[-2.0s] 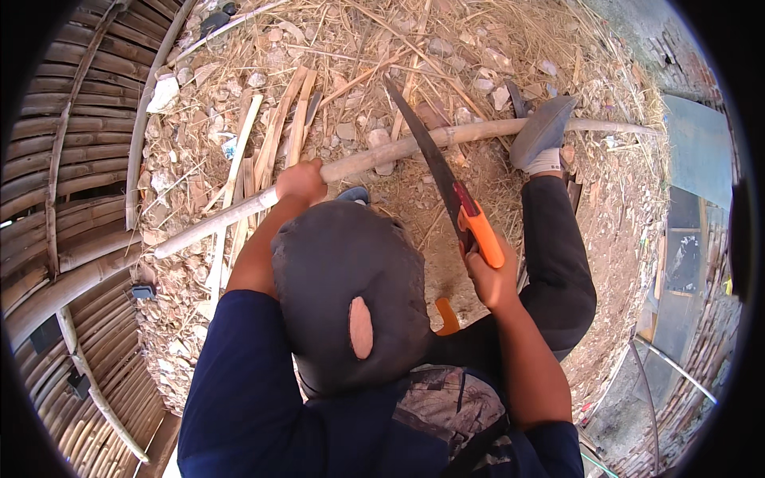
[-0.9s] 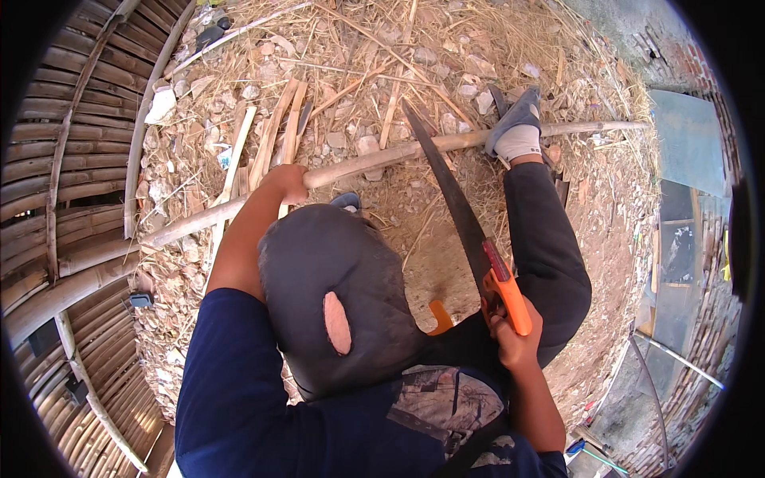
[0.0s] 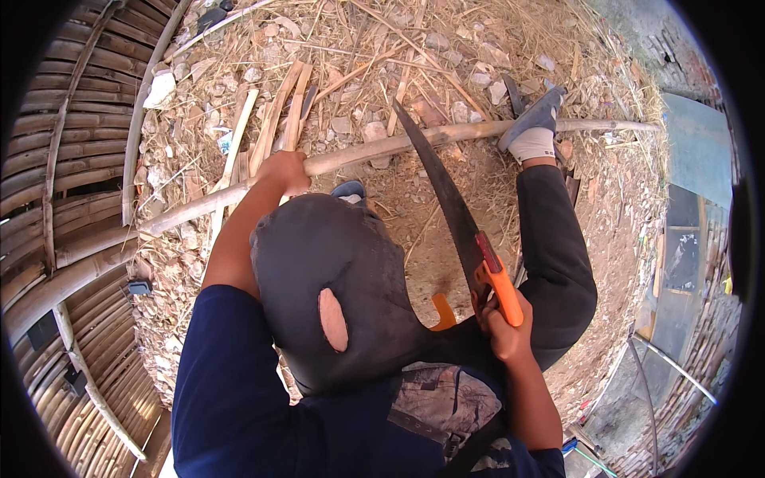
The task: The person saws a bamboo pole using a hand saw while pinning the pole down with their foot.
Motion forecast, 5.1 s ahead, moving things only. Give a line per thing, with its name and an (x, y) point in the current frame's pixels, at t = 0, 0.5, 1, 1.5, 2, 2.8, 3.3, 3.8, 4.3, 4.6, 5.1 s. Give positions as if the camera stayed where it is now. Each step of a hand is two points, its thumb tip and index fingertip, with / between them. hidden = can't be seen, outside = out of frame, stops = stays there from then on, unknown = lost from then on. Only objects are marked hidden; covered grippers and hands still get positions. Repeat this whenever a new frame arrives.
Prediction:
hand saw with orange handle: (464, 225) (457, 219) (465, 225) (464, 225) (481, 207) (457, 212) (458, 221) (466, 225) (475, 212) (486, 194) (550, 181)
right hand: (490, 313)/(489, 310) (483, 302)/(483, 295) (496, 310)/(496, 310) (494, 314)/(492, 314) (499, 304)/(503, 295) (481, 299)/(484, 293) (490, 311)/(489, 307) (497, 312)/(498, 310) (517, 290)/(521, 282) (548, 251)/(549, 249) (581, 319)/(590, 297)

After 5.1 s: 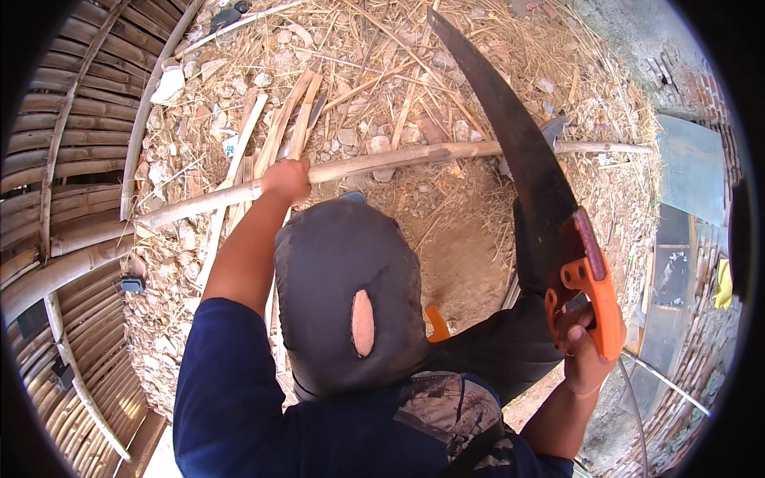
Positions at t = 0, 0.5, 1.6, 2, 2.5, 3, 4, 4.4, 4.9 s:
hand saw with orange handle: (546, 201) (493, 237) (479, 236) (496, 253) (502, 282) (483, 288) (470, 243) (463, 240) (468, 258)
long bamboo pole: (390, 159) (396, 156) (394, 152) (419, 158) (417, 155) (421, 159) (401, 158) stops
left hand: (300, 181)/(303, 170) (300, 186)/(302, 167) (296, 174)/(299, 162) (295, 181)/(299, 169) (299, 177)/(301, 165) (304, 185)/(302, 175) (312, 191)/(314, 176) stops
right hand: (572, 327)/(580, 308) (517, 337)/(524, 333) (498, 331)/(504, 327) (501, 340)/(507, 339) (499, 386)/(507, 384) (488, 387)/(497, 385) (487, 322)/(494, 319) (485, 325)/(488, 320) (494, 342)/(490, 335)

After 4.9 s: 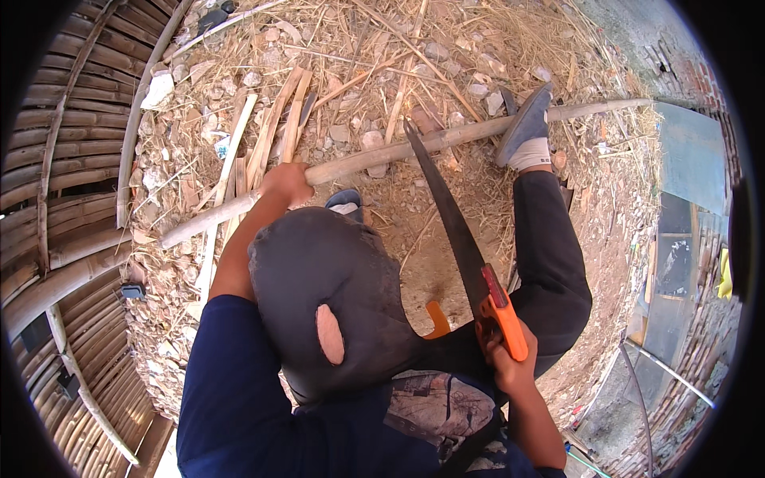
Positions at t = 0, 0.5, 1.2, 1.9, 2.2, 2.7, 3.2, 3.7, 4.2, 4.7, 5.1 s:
hand saw with orange handle: (469, 253) (455, 209) (450, 200) (465, 204) (510, 134) (511, 226) (484, 238) (469, 229) (475, 237) (464, 233) (487, 241)
left hand: (304, 190)/(306, 174) (310, 191)/(311, 177) (307, 193)/(305, 181) (309, 185)/(309, 175) (318, 198)/(312, 182) (312, 194)/(312, 173) (309, 192)/(307, 173) (303, 190)/(306, 174) (303, 190)/(307, 172) (302, 185)/(307, 171) (306, 190)/(307, 176)
right hand: (497, 339)/(493, 332) (475, 284)/(471, 277) (483, 274)/(485, 273) (501, 268)/(500, 265) (546, 252)/(551, 242) (529, 327)/(536, 321) (507, 330)/(512, 323) (496, 319)/(500, 315) (500, 327)/(501, 321) (487, 327)/(490, 323) (511, 340)/(515, 331)

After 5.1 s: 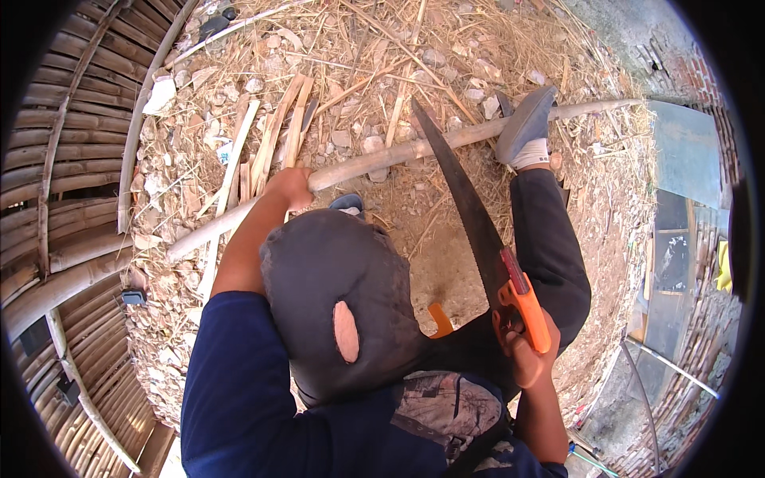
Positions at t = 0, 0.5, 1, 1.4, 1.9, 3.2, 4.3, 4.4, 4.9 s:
hand saw with orange handle: (488, 241) (475, 226) (476, 242) (464, 224) (476, 221) (450, 221) (438, 201) (439, 221) (461, 234)
long bamboo pole: (397, 153) (395, 151) (393, 148) (395, 154) (393, 157) (387, 151) (380, 153) (380, 157) (388, 151)
right hand: (514, 338)/(517, 328) (505, 319)/(508, 311) (507, 332)/(508, 324) (495, 310)/(496, 307) (515, 304)/(517, 298) (479, 306)/(483, 299) (465, 289)/(459, 279) (469, 305)/(465, 298) (488, 315)/(491, 312)

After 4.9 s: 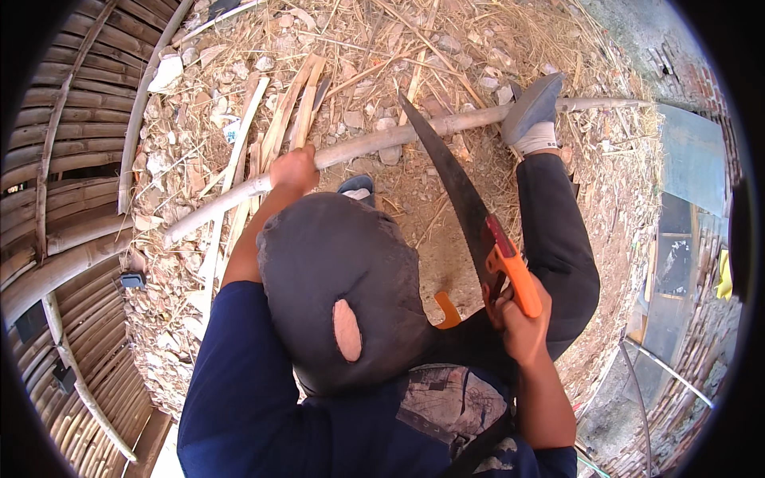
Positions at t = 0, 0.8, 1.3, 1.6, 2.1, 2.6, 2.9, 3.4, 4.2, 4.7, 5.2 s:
hand saw with orange handle: (476, 217) (542, 174) (444, 157) (439, 162) (454, 190) (443, 172) (444, 172) (472, 220) (469, 223) (460, 185) (546, 148)
right hand: (502, 302)/(505, 298) (568, 300)/(572, 286) (468, 231)/(473, 224) (464, 241)/(466, 236) (480, 277)/(482, 271) (468, 257)/(466, 250) (474, 256)/(472, 247) (500, 310)/(505, 303) (490, 297)/(489, 286) (496, 267)/(497, 261) (572, 288)/(582, 277)

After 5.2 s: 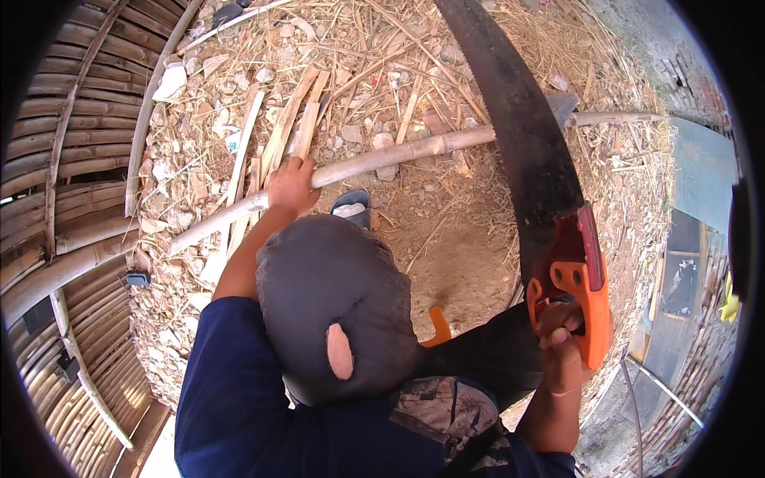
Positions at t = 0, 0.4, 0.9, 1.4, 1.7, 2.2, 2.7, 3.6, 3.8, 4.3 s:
hand saw with orange handle: (544, 179) (553, 242) (472, 247) (473, 263) (468, 264) (444, 219) (437, 192) (575, 132) (545, 196) (528, 251)
left hand: (316, 189)/(313, 165) (314, 187)/(318, 171) (320, 193)/(317, 178) (318, 192)/(316, 180) (315, 192)/(315, 181) (318, 192)/(317, 183) (318, 195)/(317, 187) (323, 199)/(315, 179) (307, 193)/(303, 181) (312, 216)/(304, 203)
right hand: (554, 331)/(567, 319) (544, 364)/(553, 354) (489, 338)/(494, 335) (488, 349)/(490, 344) (481, 340)/(480, 333) (464, 307)/(463, 297) (453, 269)/(454, 265) (586, 274)/(595, 266) (561, 321)/(571, 309) (531, 375)/(540, 363)

